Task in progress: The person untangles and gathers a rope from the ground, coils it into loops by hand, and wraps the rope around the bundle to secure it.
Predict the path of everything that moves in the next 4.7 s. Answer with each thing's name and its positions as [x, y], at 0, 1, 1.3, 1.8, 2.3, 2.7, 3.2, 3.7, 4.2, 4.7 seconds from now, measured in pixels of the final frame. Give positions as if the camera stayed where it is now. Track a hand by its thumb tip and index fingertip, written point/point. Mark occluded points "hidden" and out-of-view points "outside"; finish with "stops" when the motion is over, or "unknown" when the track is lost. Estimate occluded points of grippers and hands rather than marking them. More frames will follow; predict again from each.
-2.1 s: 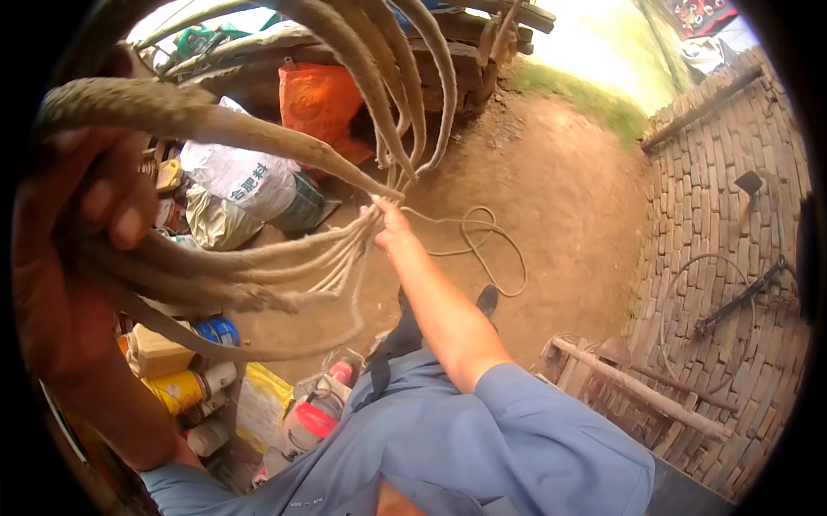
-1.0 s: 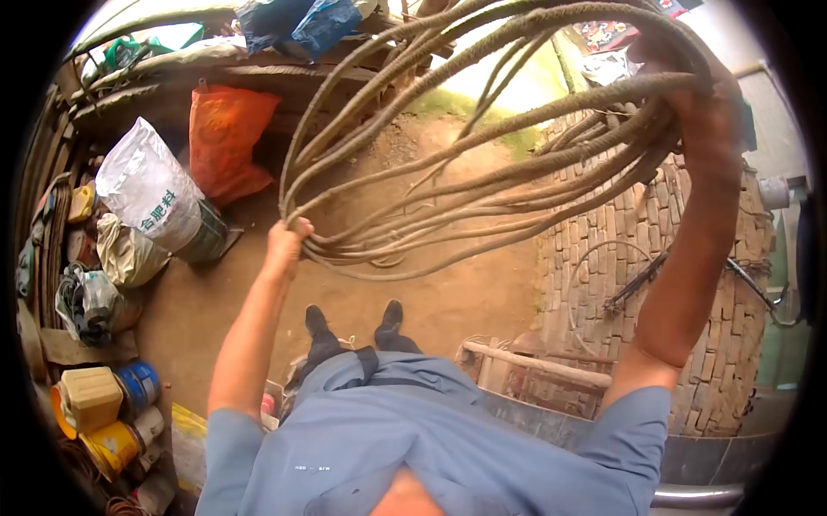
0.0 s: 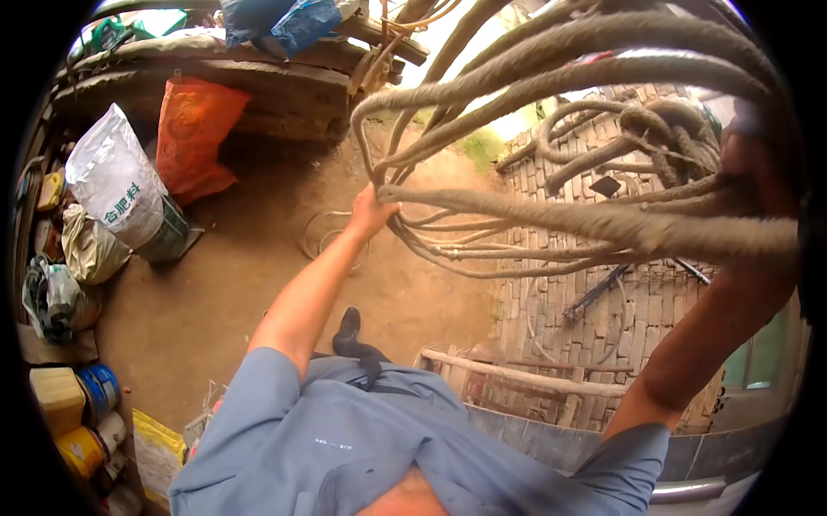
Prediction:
beige rope: [556, 168] [381, 153] [350, 127] [301, 150] [276, 157] [233, 127] [262, 125] [245, 137] [234, 170] [247, 196]
left hand: [396, 206]/[387, 182] [370, 56]/[365, 56] [400, 19]/[388, 13] outside outside unknown

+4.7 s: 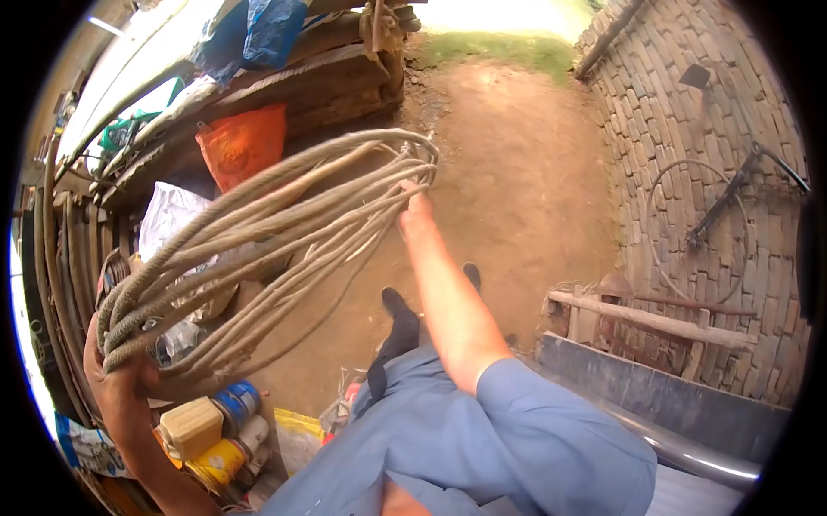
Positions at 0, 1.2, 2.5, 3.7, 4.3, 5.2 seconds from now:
beige rope: [271, 245] [418, 222] [390, 236] [388, 249] [384, 256] [345, 221]
left hand: [136, 339]/[123, 292] [349, 247]/[368, 255] [360, 249]/[373, 227] [365, 280]/[357, 255] [364, 284]/[360, 254] [309, 209]/[309, 208]
right hand: [404, 179]/[405, 175] [402, 240]/[395, 215] [407, 314]/[398, 289] [427, 234]/[434, 223] [420, 183]/[426, 169] [486, 224]/[485, 218]

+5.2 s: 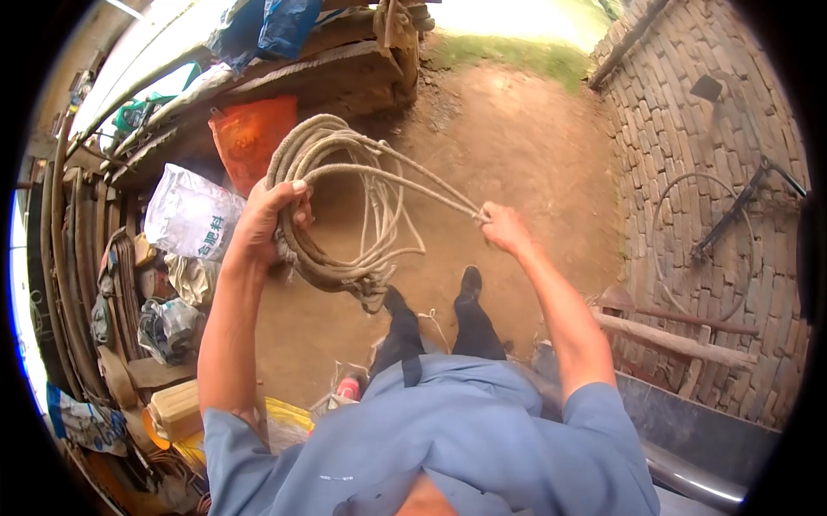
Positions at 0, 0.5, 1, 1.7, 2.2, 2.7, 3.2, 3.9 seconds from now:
beige rope: [342, 206] [370, 153] [379, 151] [371, 215] [370, 240] [362, 248] [377, 257] [369, 238]
left hand: [304, 187]/[305, 187] [333, 107]/[340, 105] [352, 181]/[368, 189] [322, 203]/[337, 196] [340, 238]/[348, 233] [350, 248]/[354, 243] [352, 287]/[361, 266] [342, 222]/[351, 220]
right hand: [486, 222]/[485, 216] [371, 247]/[362, 253] [381, 179]/[363, 168] [363, 216]/[343, 213] [429, 320]/[430, 321] [333, 187]/[334, 167] [374, 118]/[368, 127] [383, 245]/[384, 235]

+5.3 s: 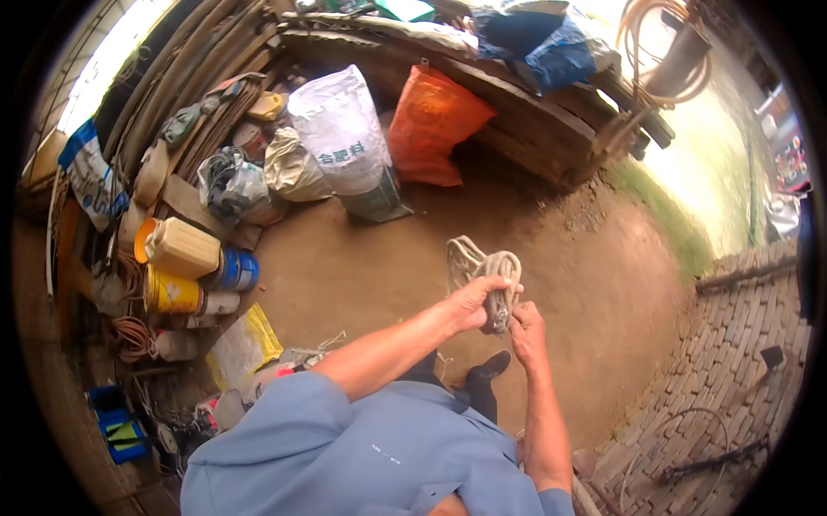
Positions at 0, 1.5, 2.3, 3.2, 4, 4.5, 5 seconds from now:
beige rope: [488, 277] [519, 295] [504, 325] [496, 336] [558, 332] [532, 301] [486, 246]
left hand: [506, 284]/[515, 277] [536, 296]/[543, 280] [501, 317]/[498, 319] [489, 374]/[495, 362] [503, 381]/[517, 361] [422, 353]/[449, 335] [354, 289]/[373, 264]
right hand: [510, 320]/[508, 308] [531, 326]/[545, 308] [509, 339]/[521, 323] [495, 321]/[475, 318] [568, 322]/[564, 315] [570, 290]/[562, 283] [558, 241]/[546, 231]

